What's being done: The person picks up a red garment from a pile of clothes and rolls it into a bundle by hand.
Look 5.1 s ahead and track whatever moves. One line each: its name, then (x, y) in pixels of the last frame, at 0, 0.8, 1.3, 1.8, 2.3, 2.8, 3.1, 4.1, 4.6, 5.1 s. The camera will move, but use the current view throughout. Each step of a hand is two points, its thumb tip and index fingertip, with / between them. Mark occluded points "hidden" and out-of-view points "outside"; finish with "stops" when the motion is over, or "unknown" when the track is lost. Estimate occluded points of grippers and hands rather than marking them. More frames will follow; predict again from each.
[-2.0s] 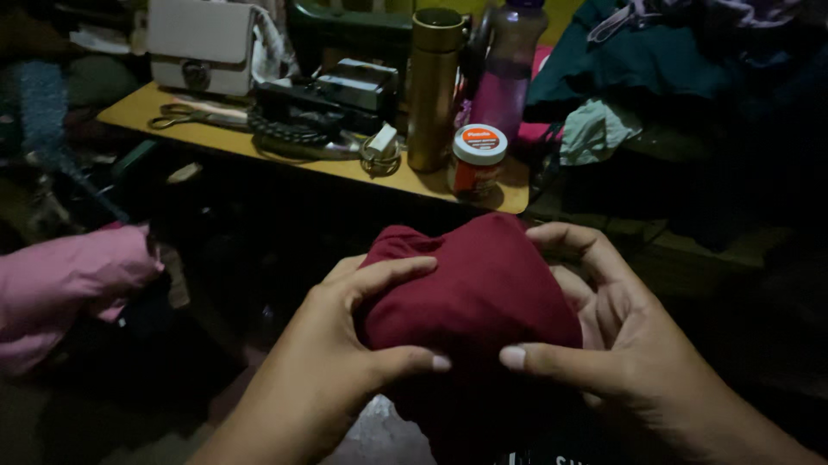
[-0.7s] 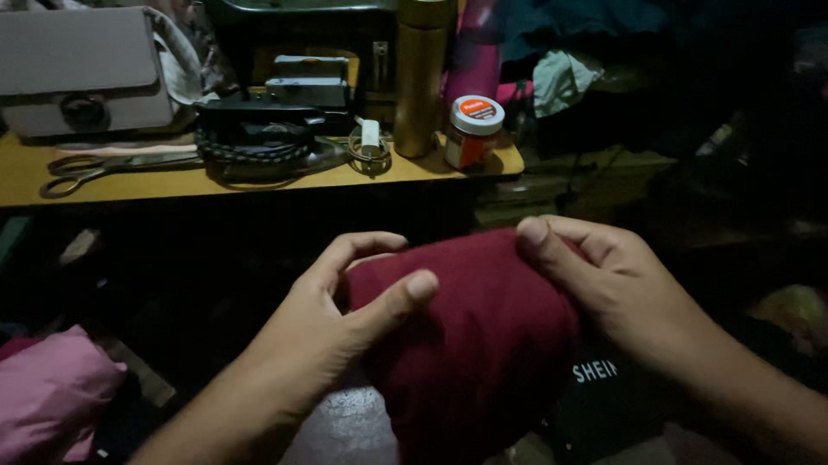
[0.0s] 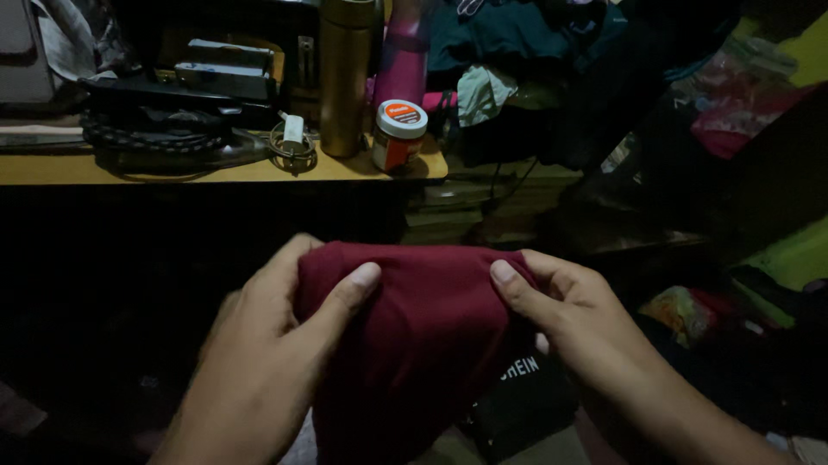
dark red garment: (414, 329) (415, 339) (387, 329) (381, 326) (422, 359) (447, 365) (454, 371) (492, 367) (457, 413) (468, 363)
left hand: (363, 284)/(351, 295) (325, 226)/(320, 293) (285, 224)/(291, 294) (257, 221)/(269, 296) (331, 234)/(366, 276) (349, 254)/(367, 302) (354, 260)/(371, 312) (460, 289)/(457, 363) (451, 328)/(465, 385) (383, 261)/(395, 306)
right hand: (499, 269)/(483, 274) (487, 239)/(455, 259) (553, 224)/(514, 274) (503, 284)/(491, 310) (494, 234)/(454, 260) (520, 253)/(500, 295) (484, 308)/(469, 338) (544, 237)/(515, 244) outside/(444, 334) (503, 394)/(495, 354)

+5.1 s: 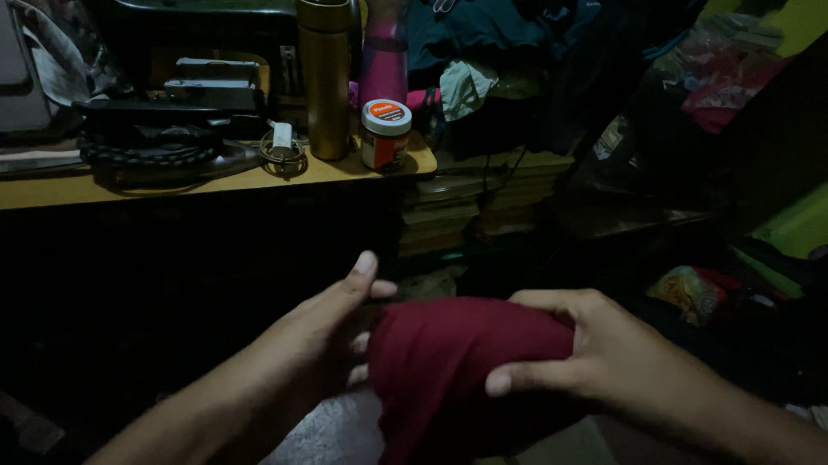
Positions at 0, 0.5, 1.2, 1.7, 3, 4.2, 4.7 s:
dark red garment: (459, 359) (465, 334) (437, 341) (442, 351) (445, 338) (497, 391) (468, 392)
left hand: (368, 263)/(386, 308) (400, 251)/(400, 300) (349, 248)/(359, 286) (334, 269)/(355, 298) (304, 266)/(346, 270) (469, 341)/(468, 385) (446, 345)/(422, 353)
right hand: (493, 387)/(488, 349) (512, 280)/(510, 284) (512, 267)/(480, 267) (524, 279)/(488, 278) (507, 265)/(473, 306) (513, 234)/(498, 245) (527, 355)/(466, 330)

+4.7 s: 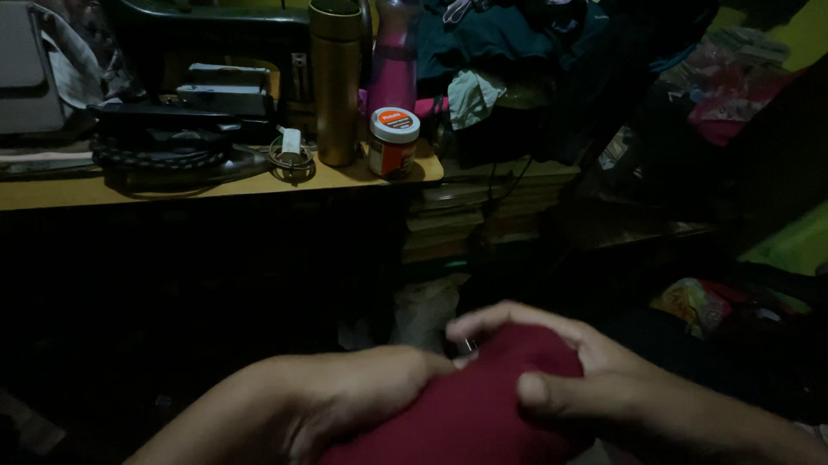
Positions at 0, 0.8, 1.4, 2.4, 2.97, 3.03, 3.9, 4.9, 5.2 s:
dark red garment: (472, 407) (437, 349) (421, 344) (427, 339) (397, 326) (402, 321) (419, 315) (419, 345) (402, 333)
left hand: (450, 359)/(426, 367) (392, 367)/(367, 286) (358, 374)/(337, 275) (379, 340)/(354, 308) (320, 267)/(319, 269) (315, 256)/(320, 266) (361, 302)/(336, 261) (288, 266)/(299, 283) (282, 274)/(298, 297)
right hand: (532, 371)/(470, 344) (493, 339)/(486, 300) (490, 349)/(487, 302) (510, 262)/(489, 262) (472, 339)/(500, 278) (473, 332)/(497, 286) (498, 246)/(477, 277) (518, 283)/(495, 309) (552, 265)/(525, 283)

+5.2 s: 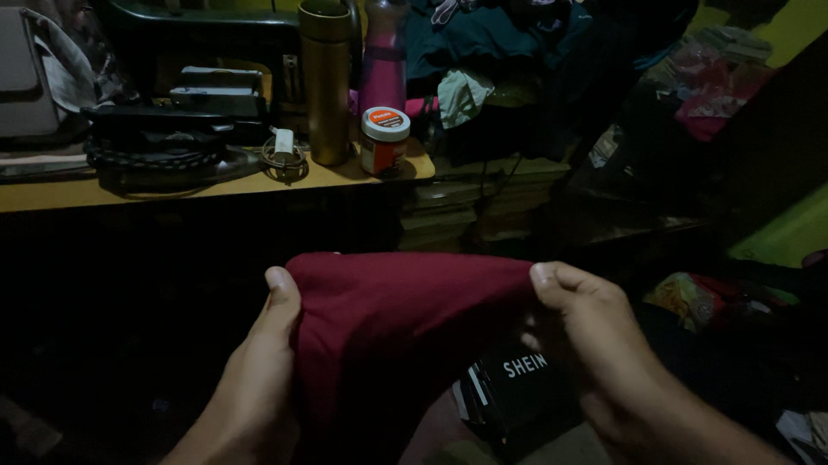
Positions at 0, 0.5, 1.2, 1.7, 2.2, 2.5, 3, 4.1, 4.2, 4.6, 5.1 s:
dark red garment: (395, 329) (394, 329) (425, 346) (409, 330) (379, 340) (352, 351) (366, 341) (437, 319) (424, 319) (366, 317) (298, 327)
left hand: (275, 271)/(291, 295) (263, 261)/(331, 284) (360, 413)/(342, 310) (364, 376)/(308, 265) (313, 311)/(327, 304) (251, 294)/(298, 317) (317, 397)/(323, 307) (427, 326)/(328, 341) (454, 352)/(303, 371) (435, 393)/(230, 353) (262, 389)/(141, 375)
right hand: (541, 261)/(515, 279) (494, 257)/(482, 279) (507, 373)/(474, 272) (491, 277)/(485, 286) (470, 340)/(480, 267) (446, 346)/(448, 264) (441, 299)/(446, 284) (487, 293)/(389, 225) (469, 291)/(374, 244) (380, 237)/(373, 249) (338, 204)/(325, 227)

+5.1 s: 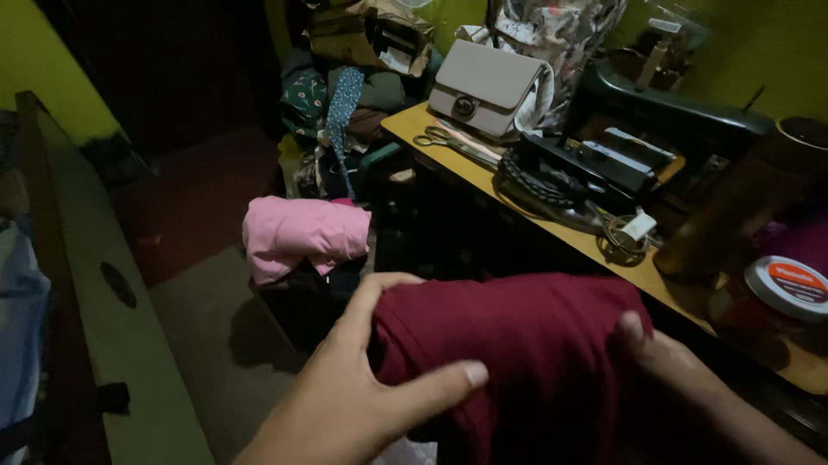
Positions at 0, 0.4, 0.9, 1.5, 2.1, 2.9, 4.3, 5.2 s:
dark red garment: (517, 359) (487, 322) (501, 313) (586, 311) (673, 328) (673, 342) (651, 367) (660, 382)
left hand: (467, 370)/(425, 294) (395, 279)/(392, 294) (423, 321)/(437, 283) (477, 329)/(474, 330) (583, 267)/(581, 294) (646, 341)/(609, 223) (629, 317)/(575, 255) (627, 327)/(600, 290)
right hand: (643, 301)/(610, 309) (570, 319)/(579, 259) (572, 350)/(592, 284) (725, 303)/(711, 267) (805, 365)/(785, 290) (806, 347)/(763, 343) (752, 426)/(713, 372) (792, 425)/(739, 393)

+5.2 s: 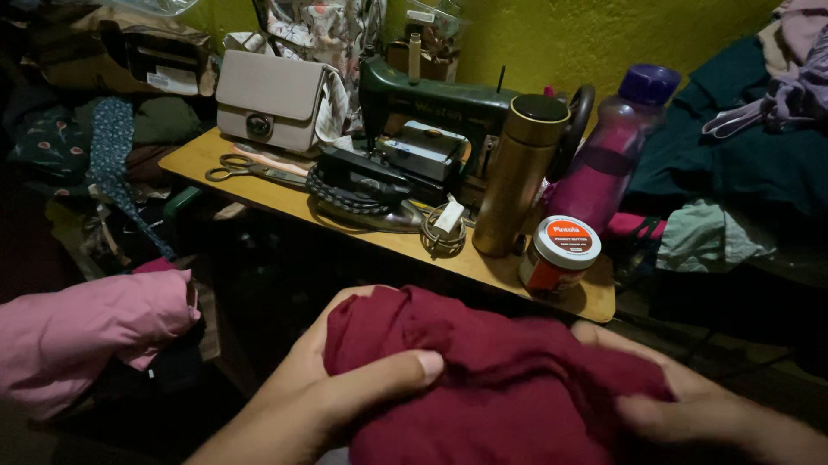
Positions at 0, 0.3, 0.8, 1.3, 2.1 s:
dark red garment: (492, 378) (497, 404) (445, 369) (175, 413) (168, 268)
left hand: (424, 364)/(412, 310) (483, 463)/(483, 350) (359, 389)/(317, 393) outside/(137, 356) (94, 249)/(141, 272)
right hand: (598, 369)/(565, 342) outside/(513, 349) (449, 406)/(462, 327) (170, 425)/(209, 329) (171, 259)/(161, 295)

